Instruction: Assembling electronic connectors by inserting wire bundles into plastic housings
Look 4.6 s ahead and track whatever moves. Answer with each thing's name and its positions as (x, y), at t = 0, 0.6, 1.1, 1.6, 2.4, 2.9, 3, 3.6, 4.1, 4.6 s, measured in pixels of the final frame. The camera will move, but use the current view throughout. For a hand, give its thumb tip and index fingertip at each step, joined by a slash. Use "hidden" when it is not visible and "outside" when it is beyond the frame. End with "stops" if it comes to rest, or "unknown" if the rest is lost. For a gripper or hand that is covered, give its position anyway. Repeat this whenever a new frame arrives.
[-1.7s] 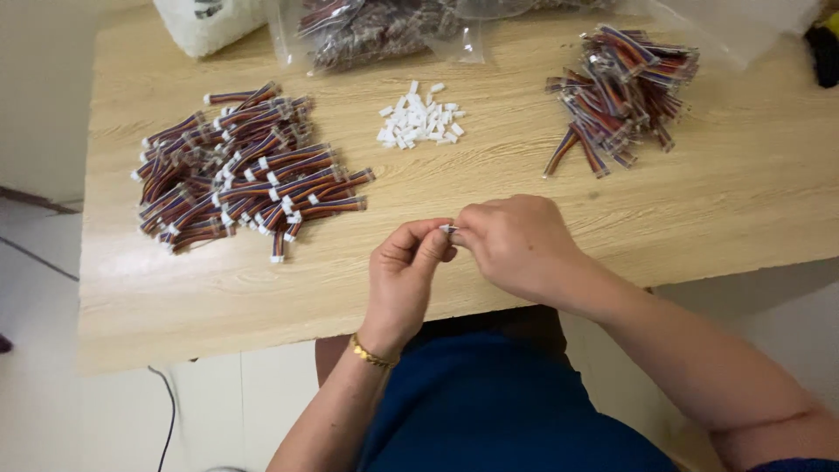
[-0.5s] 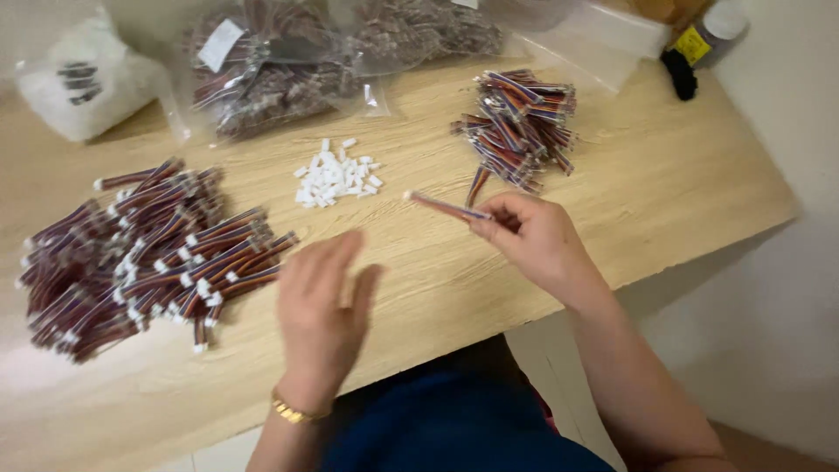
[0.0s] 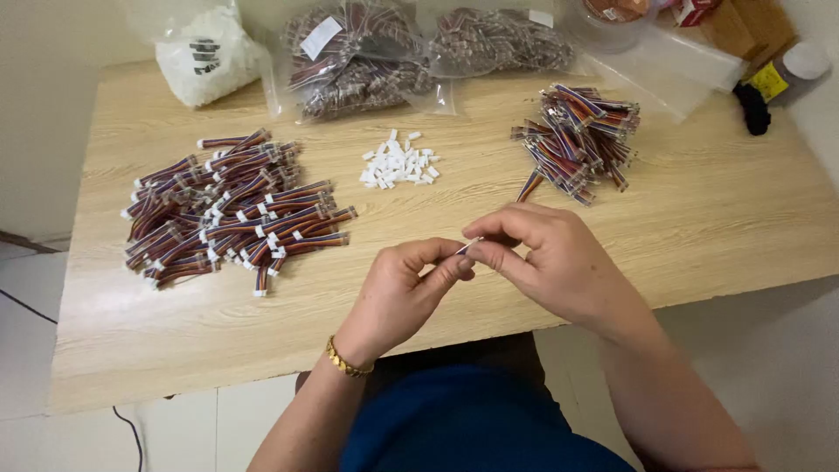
multicolored ribbon wire bundle: (469, 245) (474, 263) (452, 254) (442, 271) (459, 227) (481, 196) (478, 193) (441, 218) (419, 255) (416, 255)
small white plastic connector housing: hidden hidden hidden hidden hidden hidden hidden (422, 216) (400, 269) (398, 271)
left hand: (468, 262)/(474, 267) (446, 292)/(452, 304) (429, 274)/(432, 283) (436, 278)/(435, 281) (436, 199)/(433, 192) (435, 181)/(432, 177) (439, 178)/(435, 175) (416, 201)/(426, 203) (392, 261)/(400, 243) (392, 271)/(398, 246)
right hand: (474, 250)/(468, 232) (499, 239)/(495, 201) (458, 242)/(453, 229) (448, 272)/(461, 271) (466, 233)/(472, 238) (479, 202)/(477, 207) (478, 198)/(476, 204) (448, 222)/(449, 233) (425, 262)/(425, 273) (423, 262)/(422, 272)

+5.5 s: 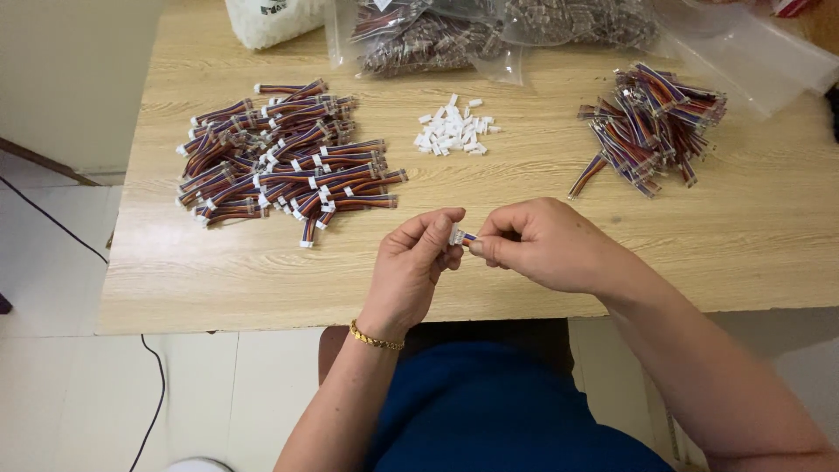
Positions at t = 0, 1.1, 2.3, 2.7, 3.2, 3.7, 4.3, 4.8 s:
right hand: (483, 249)/(487, 263) (484, 245)/(492, 252) stops

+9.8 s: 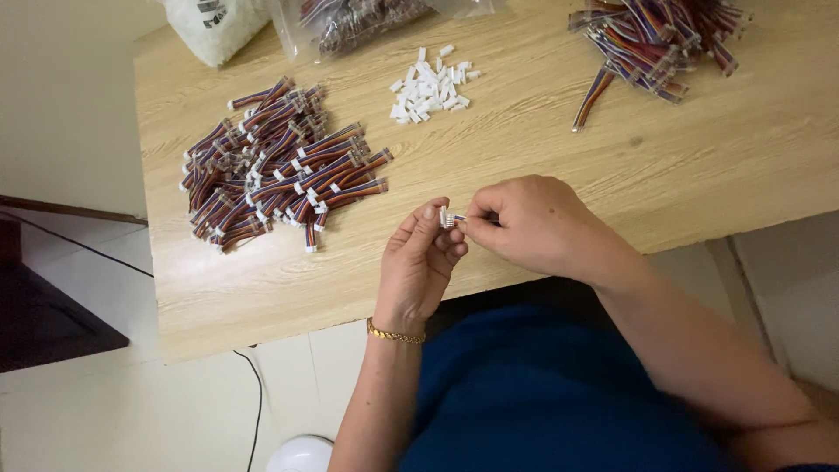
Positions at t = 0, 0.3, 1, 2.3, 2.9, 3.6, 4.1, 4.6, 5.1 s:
multicolored ribbon wire bundle: (460, 219) (460, 219) (462, 214) (461, 210) (464, 213) (462, 209) (465, 208) (462, 198) (461, 186)
left hand: (431, 211)/(446, 203) (431, 211)/(444, 204) (435, 206)/(447, 199) (432, 204)/(444, 195) (435, 201)/(449, 193) (436, 198)/(450, 189) (435, 199)/(450, 190) (435, 203)/(446, 192) (451, 190)/(455, 189)
right hand: (465, 224)/(481, 231) (468, 224)/(482, 232) (465, 219)/(481, 226) (469, 217)/(482, 224) (469, 217)/(482, 225) (476, 219)/(479, 225) (472, 215)/(476, 223) (471, 203)/(473, 215) (465, 191)/(467, 204)

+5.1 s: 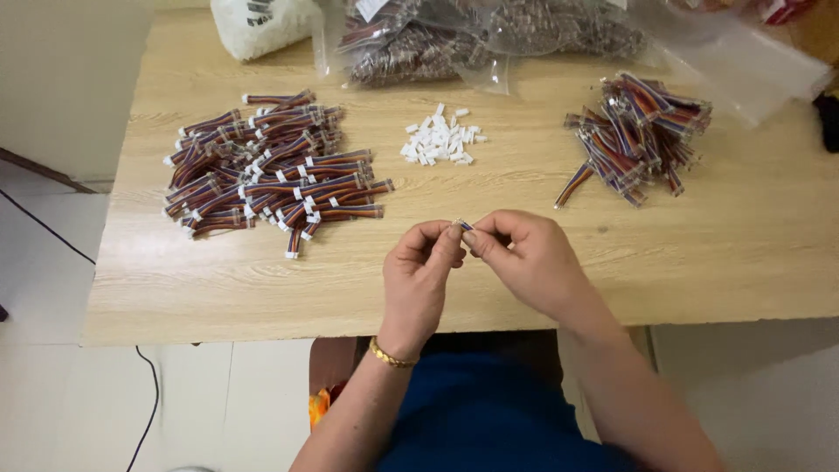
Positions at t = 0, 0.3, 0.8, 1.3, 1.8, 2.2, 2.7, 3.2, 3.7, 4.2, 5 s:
multicolored ribbon wire bundle: (465, 228) (471, 217) (486, 229) (472, 250) (458, 245) (458, 242) (454, 239) (452, 264) stops
left hand: (455, 229)/(457, 230) (457, 218)/(462, 222) (451, 223)/(458, 221) (420, 246)/(425, 235) (442, 242)/(449, 245) (443, 244)/(452, 245) (439, 244)/(447, 243) (424, 255)/(429, 235) (426, 258)/(437, 241) stops
right hand: (470, 233)/(469, 245) (472, 227)/(469, 238) (474, 211)/(472, 222) (459, 239)/(464, 248) (459, 252)/(457, 251) (457, 249)/(458, 251) (454, 248)/(454, 248) (455, 272)/(453, 272) (453, 272)/(455, 275) stops

